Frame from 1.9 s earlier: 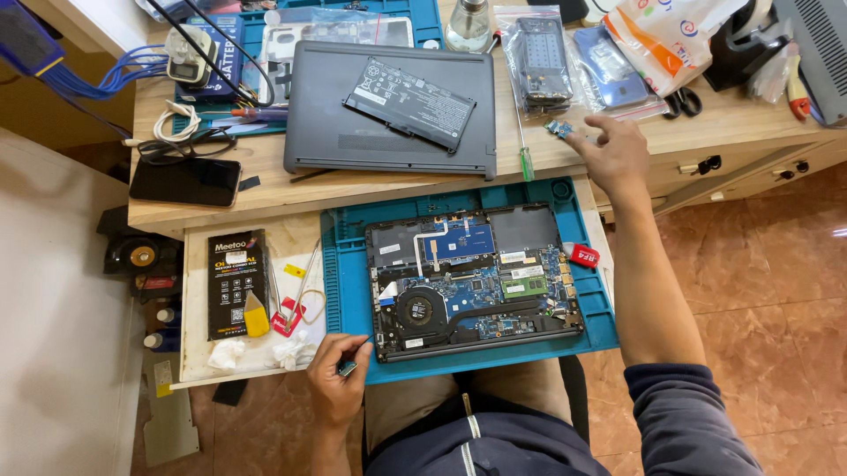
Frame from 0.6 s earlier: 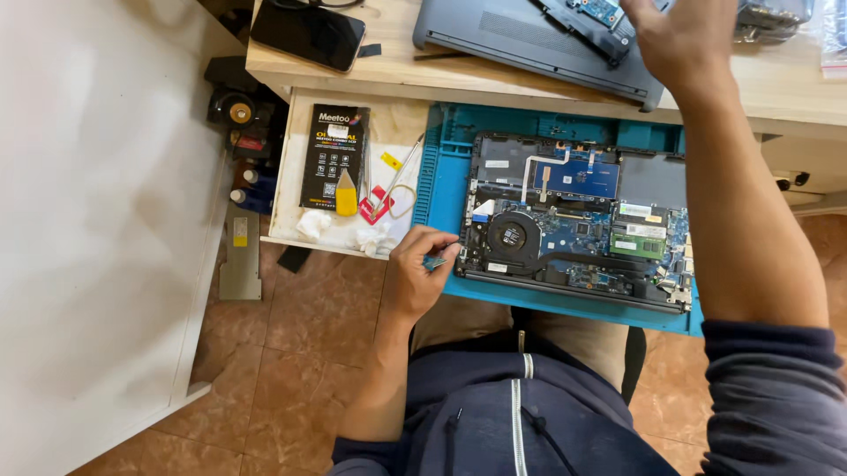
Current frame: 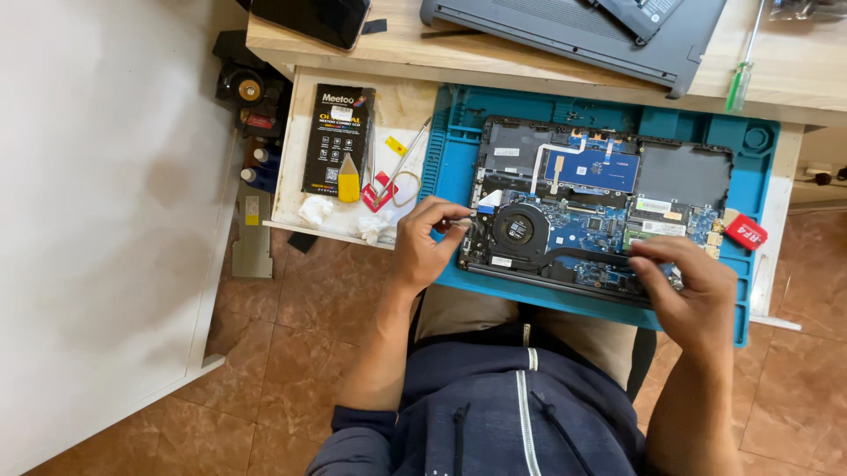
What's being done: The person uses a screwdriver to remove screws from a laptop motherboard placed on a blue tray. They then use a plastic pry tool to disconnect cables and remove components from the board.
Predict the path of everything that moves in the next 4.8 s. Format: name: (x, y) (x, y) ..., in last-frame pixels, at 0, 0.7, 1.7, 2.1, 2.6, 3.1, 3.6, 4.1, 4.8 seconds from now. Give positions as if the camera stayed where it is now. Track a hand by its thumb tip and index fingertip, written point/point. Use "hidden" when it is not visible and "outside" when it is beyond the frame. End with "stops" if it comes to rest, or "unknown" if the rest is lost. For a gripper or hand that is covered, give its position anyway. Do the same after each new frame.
green-handled screwdriver: (746, 59) (746, 59) outside outside outside outside outside outside outside
small silver wireless card: (459, 222) (482, 184) stops
left hand: (465, 222)/(468, 215) (467, 204)/(456, 177) (812, 331)/(842, 315) (791, 320)/(800, 316) (788, 311)/(801, 305) (789, 317)/(803, 311) (796, 322)/(815, 315) (830, 326)/outside (825, 316)/outside
right hand: (637, 257)/(636, 250) (719, 127)/(753, 65) outside outside outside outside outside outside outside

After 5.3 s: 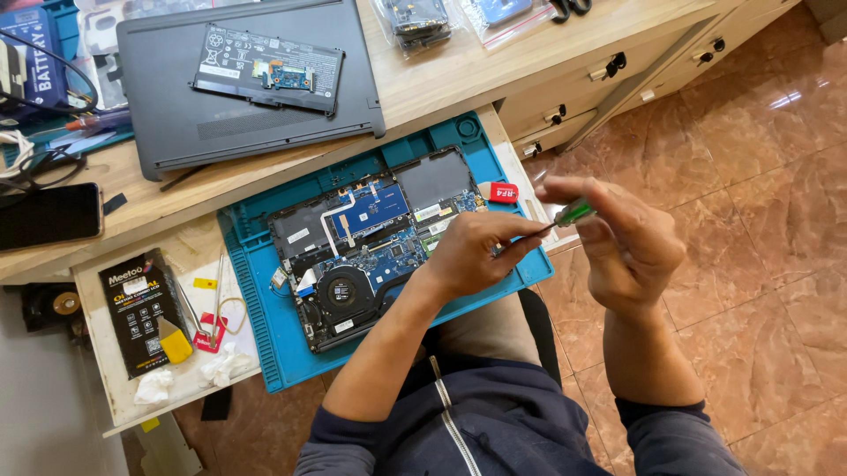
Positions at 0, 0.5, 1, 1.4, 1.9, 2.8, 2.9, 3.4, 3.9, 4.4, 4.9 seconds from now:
green-handled screwdriver: (559, 221) (553, 232) (555, 224) (615, 211) (601, 209) (548, 243) (546, 247) (547, 247) (545, 239) stops
left hand: (539, 238)/(551, 226) (545, 245)/(538, 235) (538, 236)/(543, 233) (495, 237)/(509, 223) (491, 233)/(498, 232) (491, 227)/(499, 227) (475, 213)/(481, 209) (416, 151)/(422, 133) (511, 244)/(526, 215) (536, 249)/(543, 231) (530, 245)/(533, 231)
right hand: (567, 230)/(577, 187) (556, 256)/(580, 194) (562, 238)/(595, 180) (638, 206)/(712, 165) (629, 194)/(688, 159) (555, 254)/(571, 227) (557, 255)/(570, 244) (559, 255)/(563, 247) (561, 260)/(568, 225) (547, 249)/(552, 220) (534, 247)/(576, 194)

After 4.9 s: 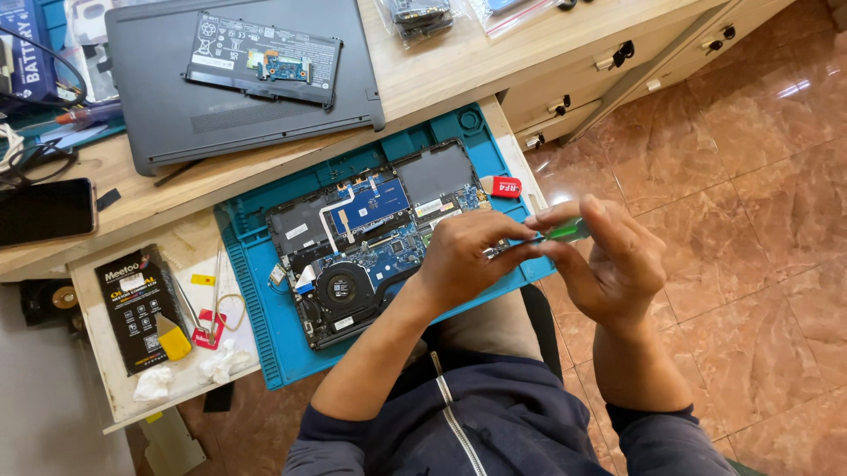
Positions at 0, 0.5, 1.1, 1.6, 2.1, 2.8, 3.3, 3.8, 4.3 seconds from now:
green-handled screwdriver: (552, 234) (674, 217) (602, 229) (606, 230) (582, 274) (587, 269) (581, 263) (586, 255) (588, 253)
left hand: (535, 244)/(538, 230) (497, 253)/(502, 242) (514, 254)/(540, 255) (514, 253)/(540, 255) (414, 164)/(423, 150) (452, 157)/(456, 146) (551, 266)/(560, 265) (566, 259)/(569, 256) (562, 266)/(569, 252)
right hand: (540, 248)/(586, 194) (726, 209)/(841, 169) (614, 225)/(665, 190) (618, 230)/(668, 199) (598, 298)/(615, 276) (626, 283)/(631, 264) (608, 273)/(592, 249) (576, 294)/(602, 240) (584, 270)/(609, 224)

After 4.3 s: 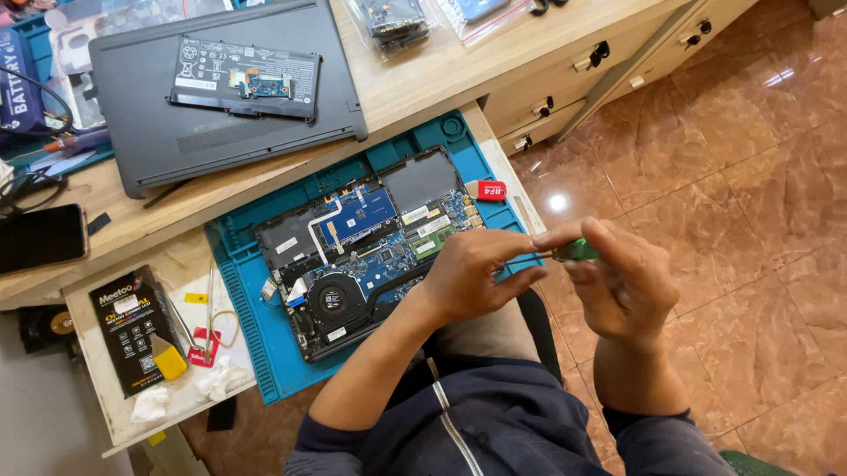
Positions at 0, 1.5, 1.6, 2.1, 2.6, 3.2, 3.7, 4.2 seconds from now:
green-handled screwdriver: (561, 251) (434, 233) (336, 287) (226, 356) (220, 366) hidden hidden (255, 412)
left hand: (544, 265)/(550, 251) (299, 315)/(296, 305) (261, 333)/(260, 325) (246, 361)/(262, 359) (244, 356)/(260, 359) (263, 325)/(268, 322) (369, 153)/(382, 154) (349, 166)/(349, 148)
right hand: (560, 268)/(579, 222) (467, 219)/(507, 174) (369, 263)/(371, 234) (241, 348)/(207, 326) (233, 368)/(187, 344) (168, 452)/(125, 473) (239, 472)/outside (238, 473)/(201, 454)

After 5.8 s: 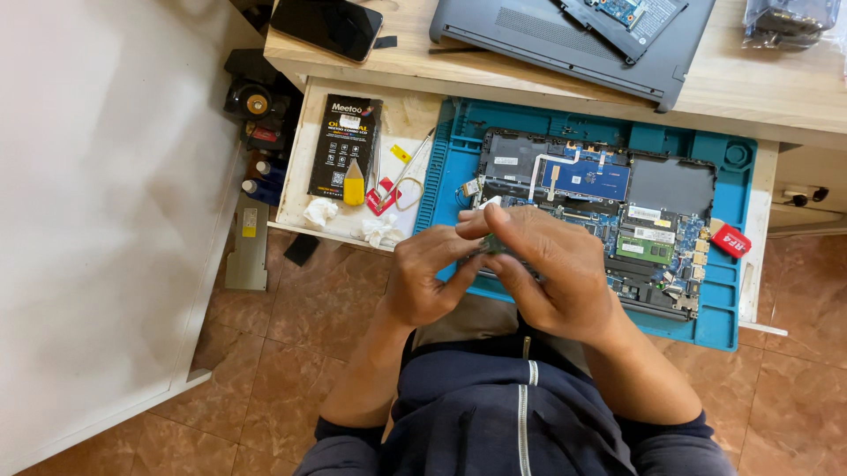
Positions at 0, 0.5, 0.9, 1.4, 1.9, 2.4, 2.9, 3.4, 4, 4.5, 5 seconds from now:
green-handled screwdriver: (491, 245) (551, 225) (583, 213) (511, 231) (486, 251) hidden hidden hidden hidden (467, 256) (457, 253)
left hand: (495, 255)/(493, 241) (448, 245)/(459, 236) (447, 241)/(439, 232) (467, 246)/(461, 238) (467, 246)/(459, 237) (448, 236)/(449, 237) (442, 239)/(443, 231) (450, 250)/(447, 237) (450, 252)/(449, 247) (441, 248)/(443, 255) (450, 256)/(447, 254)
right hand: (480, 266)/(481, 209) (554, 233)/(625, 169) (602, 206)/(682, 163) (507, 232)/(541, 193) (482, 264)/(485, 233) (458, 295)/(440, 299) (469, 298)/(437, 284) (489, 296)/(461, 272) (488, 273)/(459, 259) (496, 265)/(468, 252) (489, 276)/(468, 261)

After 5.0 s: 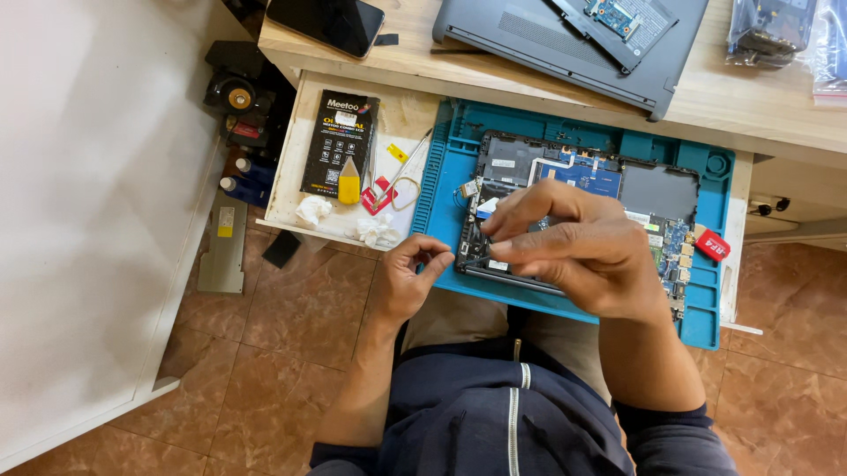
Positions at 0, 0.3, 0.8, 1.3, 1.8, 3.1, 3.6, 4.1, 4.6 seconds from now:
green-handled screwdriver: (484, 247) (480, 255) (488, 257) hidden hidden (495, 253) (501, 255) (537, 222) (790, 214)
left hand: (451, 255)/(448, 254) (447, 254)/(450, 245) (449, 256)/(451, 249) (448, 253)/(451, 250) (450, 252)/(454, 246) (449, 256)/(455, 249) (448, 255)/(455, 251) (448, 255)/(451, 245) (543, 239)/(534, 214)
right hand: (517, 270)/(496, 255) (519, 271)/(492, 257) (517, 280)/(497, 263) (535, 295)/(510, 265) (542, 266)/(500, 256) (508, 271)/(488, 232) (516, 271)/(497, 242) (553, 224)/(575, 183) outside

